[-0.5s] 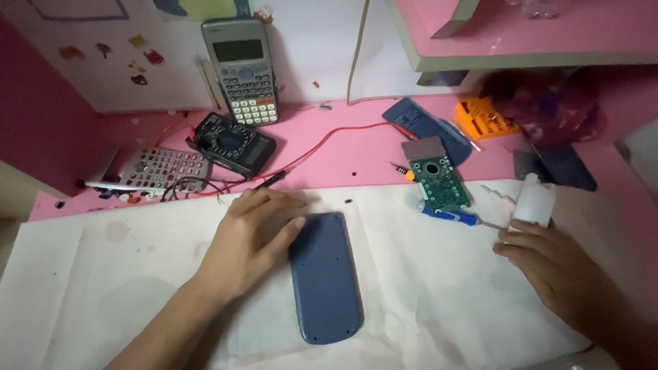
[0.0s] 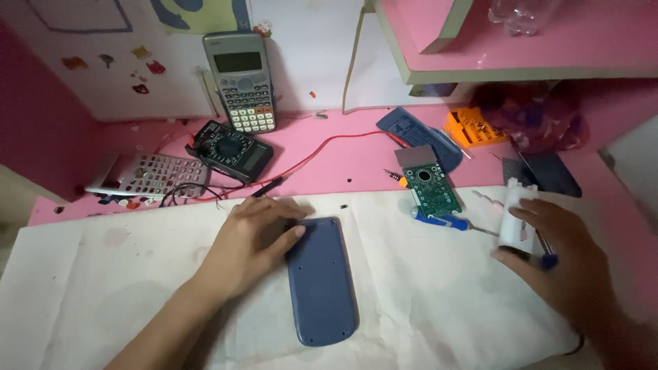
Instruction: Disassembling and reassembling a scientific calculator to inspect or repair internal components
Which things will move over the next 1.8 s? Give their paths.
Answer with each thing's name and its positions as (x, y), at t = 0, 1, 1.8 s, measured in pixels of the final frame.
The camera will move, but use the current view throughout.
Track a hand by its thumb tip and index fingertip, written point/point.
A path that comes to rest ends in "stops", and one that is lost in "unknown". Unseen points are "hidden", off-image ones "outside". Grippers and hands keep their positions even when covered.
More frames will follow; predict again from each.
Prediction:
right hand: (495, 262)/(514, 213) (523, 243)/(528, 185) (424, 214)/(451, 176)

